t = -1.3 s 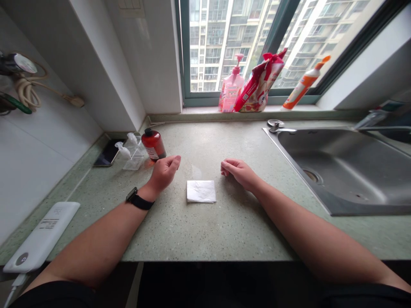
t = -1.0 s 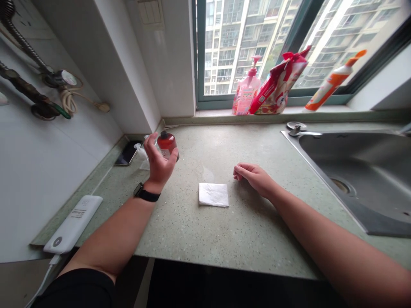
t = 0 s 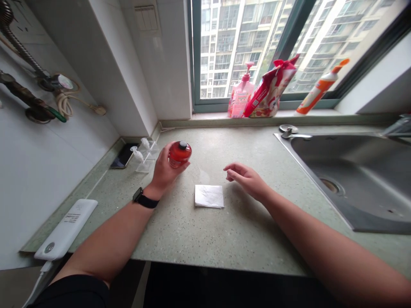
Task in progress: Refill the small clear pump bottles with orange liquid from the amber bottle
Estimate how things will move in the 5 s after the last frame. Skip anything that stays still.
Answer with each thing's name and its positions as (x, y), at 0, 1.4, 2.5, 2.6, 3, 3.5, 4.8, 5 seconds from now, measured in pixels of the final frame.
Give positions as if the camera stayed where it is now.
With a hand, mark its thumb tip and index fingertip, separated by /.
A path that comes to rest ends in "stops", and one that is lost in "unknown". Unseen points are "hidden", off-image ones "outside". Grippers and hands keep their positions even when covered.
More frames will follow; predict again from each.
amber bottle: (179, 154) (209, 177) (210, 179) (209, 178) (212, 179) (235, 157) (237, 153) (237, 153)
black bottle cap: (183, 145) (221, 173) (224, 174) (224, 174) (232, 178) (268, 148) (254, 161) (255, 163)
left hand: (188, 163)/(176, 144) (213, 188)/(212, 162) (212, 185)/(214, 164) (211, 185)/(213, 163) (216, 192)/(219, 163) (239, 174)/(238, 145) (210, 152)/(204, 133) (182, 152)/(177, 137)
right hand: (226, 172)/(224, 173) (223, 176)/(216, 173) (222, 177)/(228, 179) (225, 178)/(225, 177) (230, 180)/(225, 177) (264, 151)/(255, 145) (252, 166)/(250, 156) (253, 166)/(252, 153)

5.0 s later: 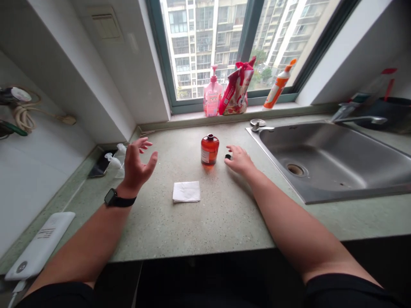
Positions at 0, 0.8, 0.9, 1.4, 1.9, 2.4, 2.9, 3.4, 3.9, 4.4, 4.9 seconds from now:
small clear square bottle: (119, 169) (116, 171) (117, 171) (153, 164) (177, 173) (179, 177) (178, 175) stops
white pump head with tube: (112, 160) (109, 161) (111, 161) (162, 163) (191, 175) (195, 177) (193, 175) stops
left hand: (155, 154)/(147, 141) (129, 168)/(111, 165) (131, 169)/(114, 166) (160, 173)/(157, 154) (183, 183)/(186, 171) (186, 185)/(188, 171) (184, 183)/(188, 170) (184, 182)/(184, 167) stops
right hand: (227, 159)/(225, 148) (219, 155)/(215, 143) (216, 158)/(211, 147) (198, 176)/(192, 170) (192, 177)/(197, 176) (192, 179)/(196, 178) (193, 177)/(195, 172) (194, 179)/(196, 152) (194, 179)/(193, 153) (194, 178)/(194, 153) (194, 180)/(197, 151)

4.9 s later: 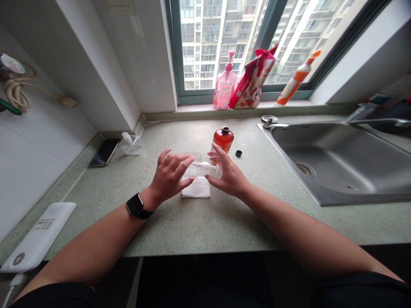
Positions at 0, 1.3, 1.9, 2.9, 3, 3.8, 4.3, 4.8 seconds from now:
small clear square bottle: (191, 167) (179, 160) (178, 158) (177, 158) (179, 157) (181, 155) (176, 149) (194, 153)
white pump head with tube: (210, 169) (243, 139) (261, 153) (260, 162) stops
left hand: (195, 176)/(196, 161) (187, 168)/(180, 148) (186, 166)/(178, 147) (185, 166)/(178, 147) (186, 166)/(177, 146) (186, 164)/(176, 147) (183, 154)/(170, 140) (196, 160)/(189, 144)
right hand: (206, 176)/(212, 144) (239, 146)/(239, 139) (261, 159)/(260, 157) (253, 153)/(254, 150) (252, 144)/(252, 140) (216, 154)/(227, 137) (215, 157)/(223, 147) (218, 156)/(228, 142)

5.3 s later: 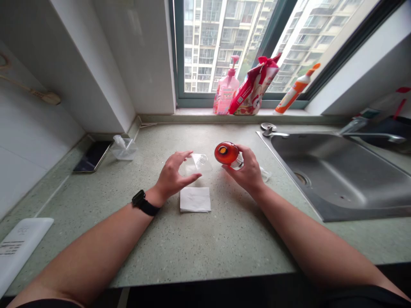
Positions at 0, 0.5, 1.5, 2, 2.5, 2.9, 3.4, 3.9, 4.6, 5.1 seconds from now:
left hand: (200, 174)/(194, 153) (204, 178)/(197, 156) stops
right hand: (224, 164)/(232, 147) (226, 165)/(228, 150) (230, 165)/(226, 149) (230, 165)/(225, 147) stops

